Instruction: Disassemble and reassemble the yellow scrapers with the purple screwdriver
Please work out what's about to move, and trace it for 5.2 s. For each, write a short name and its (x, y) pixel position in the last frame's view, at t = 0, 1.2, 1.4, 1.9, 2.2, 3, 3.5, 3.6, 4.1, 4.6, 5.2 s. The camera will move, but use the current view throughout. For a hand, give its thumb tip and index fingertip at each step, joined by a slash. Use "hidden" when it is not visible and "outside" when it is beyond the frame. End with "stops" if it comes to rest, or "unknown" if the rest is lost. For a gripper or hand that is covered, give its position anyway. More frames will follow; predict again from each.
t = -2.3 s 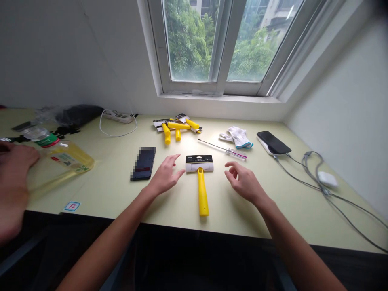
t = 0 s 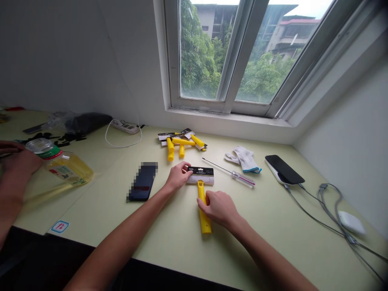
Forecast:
yellow scraper: (202, 200) (202, 202) (204, 203) (201, 208) (198, 209) (204, 198) (203, 193) (203, 192) (206, 189) (202, 189) (210, 175)
black and white packaging card: (201, 175) (201, 181) (201, 181) (203, 185) (204, 184) (202, 177) (204, 182) (204, 181) (205, 177) (204, 178) (207, 183)
left hand: (193, 171)/(192, 167) (192, 175)/(195, 171) (192, 176)/(195, 172) (193, 177)/(195, 173) (203, 196)/(204, 175) (200, 182)/(197, 168) (199, 173)/(190, 162) (200, 175)/(191, 162) (201, 177)/(189, 160) (205, 181)/(203, 178) (208, 188)/(204, 178)
right hand: (201, 198)/(209, 205) (200, 172)/(199, 174) (201, 175)/(200, 174) (202, 179)/(202, 180) (203, 165)/(205, 168) (201, 206)/(211, 217) (200, 199)/(209, 209) (199, 198)/(209, 207) (203, 193)/(211, 204) (202, 196)/(212, 206) (216, 164)/(214, 167)

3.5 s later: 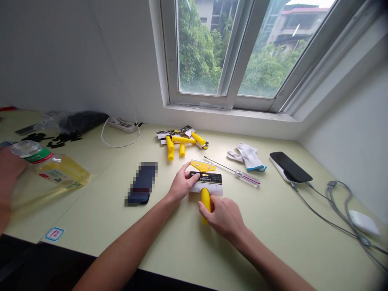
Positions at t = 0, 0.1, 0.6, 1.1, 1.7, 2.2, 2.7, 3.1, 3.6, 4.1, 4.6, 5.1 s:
yellow scraper: (206, 194) (206, 193) (209, 190) (205, 190) (213, 175) (212, 173) (225, 163) (218, 173) (209, 180) (200, 189) (198, 200) (203, 193)
black and white packaging card: (206, 183) (206, 181) (208, 178) (206, 179) (209, 184) (210, 186) (206, 194) (186, 172) stops
purple-handled screwdriver: (235, 172) (235, 172) (235, 172) (235, 172) (235, 172) (235, 172) (235, 172) (235, 172) (235, 172) (235, 171) (265, 157) (259, 153)
left hand: (201, 173)/(191, 161) (202, 176)/(192, 161) (203, 178)/(190, 160) (207, 183)/(205, 179) (211, 190)/(206, 179) (209, 182)/(201, 170) (207, 193)/(201, 173) (184, 171)/(176, 159) (218, 191)/(211, 178) (204, 179)/(208, 182) (209, 181)/(210, 187) (214, 186)/(210, 191)
right hand: (202, 202)/(212, 211) (202, 200)/(212, 210) (205, 195)/(214, 206) (205, 199)/(215, 209) (219, 164)/(217, 167) (220, 158)/(219, 161) (240, 150)/(238, 152) (229, 155)/(227, 157) (223, 160)/(219, 166) (243, 178)/(242, 173) (282, 158)/(282, 156) (283, 137)/(277, 137)

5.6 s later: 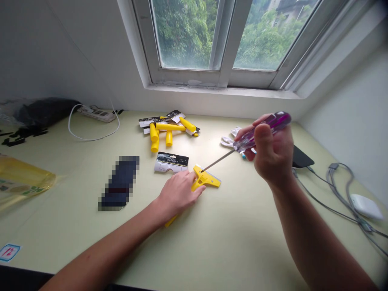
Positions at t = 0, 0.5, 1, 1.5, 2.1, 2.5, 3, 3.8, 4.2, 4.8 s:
yellow scraper: (193, 190) (191, 191) (192, 191) (193, 190) (195, 185) (196, 183) (196, 183) (197, 185) (198, 183) (195, 189)
purple-handled screwdriver: (239, 145) (229, 148) (227, 150) (222, 147) (216, 143) (214, 141) (215, 143) (215, 162) (228, 156) (230, 156)
left hand: (204, 186)/(196, 186) (199, 189)/(193, 189) (199, 190)/(193, 190) (199, 190)/(193, 190) (200, 192)/(207, 181) (200, 191)/(207, 183) (199, 192)/(207, 184) (200, 192)/(208, 183) (201, 195)/(207, 186) (198, 198)/(205, 188)
right hand: (262, 124)/(257, 127) (249, 127)/(248, 129) (246, 129)/(247, 130) (227, 135)/(235, 115) (224, 134)/(228, 122) (218, 118)/(236, 117) (218, 127)/(227, 127) (215, 100)/(221, 122) (230, 122)/(246, 133) (240, 142)/(249, 143)

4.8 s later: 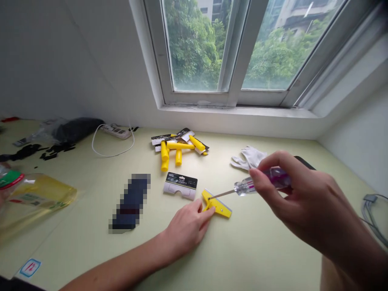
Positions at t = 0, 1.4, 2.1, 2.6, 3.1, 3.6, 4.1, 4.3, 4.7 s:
yellow scraper: (206, 210) (204, 225) (203, 213) stops
purple-handled screwdriver: (242, 188) (247, 212) (244, 201) (243, 212) (242, 205) (248, 200) (246, 203) (247, 209) (240, 208)
left hand: (209, 220)/(217, 209) (213, 233)/(220, 219) (205, 220)/(204, 208) (204, 222)/(200, 215) stops
right hand: (253, 172)/(261, 172) (268, 199)/(256, 183) (262, 189)/(252, 168) (256, 200)/(251, 185) (254, 193)/(255, 179) (265, 177)/(264, 162) (262, 180)/(266, 166) (261, 190)/(268, 172) (253, 195)/(247, 171)

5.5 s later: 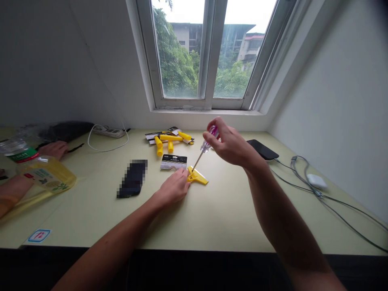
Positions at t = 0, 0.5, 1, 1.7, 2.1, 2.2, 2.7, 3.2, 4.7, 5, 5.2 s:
yellow scraper: (190, 179) (189, 180) (189, 180) (187, 177) (183, 176) (179, 183) (182, 186) (181, 184) (183, 186) stops
purple-handled screwdriver: (205, 147) (208, 145) (210, 146) (208, 145) (208, 142) (210, 142) (212, 138) (213, 136) (216, 135) stops
left hand: (191, 182)/(189, 180) (191, 182)/(190, 181) (191, 182)/(189, 180) (188, 180)/(187, 177) (189, 178)/(186, 174) (192, 173)/(187, 173) (195, 174)/(194, 168) (193, 169)/(191, 166) (192, 164)/(192, 167) stops
right hand: (206, 135)/(208, 132) (216, 134)/(210, 127) (217, 137)/(213, 128) (217, 138)/(215, 128) (212, 133)/(215, 119) (215, 134)/(217, 115) (217, 127)/(219, 122) (220, 123)/(222, 121) (223, 125)/(223, 114) (225, 128)/(224, 116) (226, 123)/(227, 118)

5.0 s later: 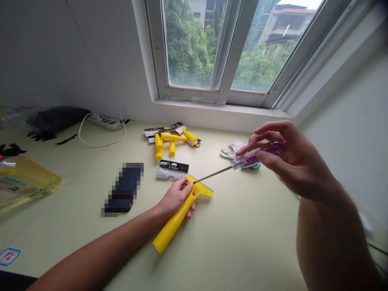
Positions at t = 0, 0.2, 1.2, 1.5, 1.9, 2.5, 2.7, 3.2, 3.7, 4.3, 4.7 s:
yellow scraper: (181, 213) (184, 213) (184, 211) (184, 211) (183, 211) (184, 211) (183, 211) (183, 213) (184, 211) (180, 208) (177, 199)
purple-handled screwdriver: (237, 165) (239, 163) (225, 150) (226, 151) (224, 152) (227, 150) (231, 149) (231, 151) (236, 151) (232, 151) (226, 153)
small dark screw: hidden hidden hidden hidden (191, 176) (193, 176) (193, 176) (197, 178) (198, 176) (207, 176) (203, 182)
left hand: (197, 184)/(196, 187) (199, 183)/(196, 186) (192, 179)/(190, 184) (192, 180)/(191, 184) (192, 180)/(191, 184) (193, 180)/(192, 185) (193, 181)/(192, 185) (194, 181)/(193, 187) (194, 180)/(193, 183) (186, 179)/(184, 180) (178, 172)/(177, 174)
right hand: (256, 155)/(258, 135) (258, 146)/(261, 137) (240, 138)/(241, 126) (237, 141)/(242, 124) (233, 142)/(237, 129) (236, 146)/(247, 125) (239, 145)/(252, 123) (239, 146)/(251, 127) (244, 144)/(258, 124) (236, 142)/(246, 128) (229, 142)/(238, 135)

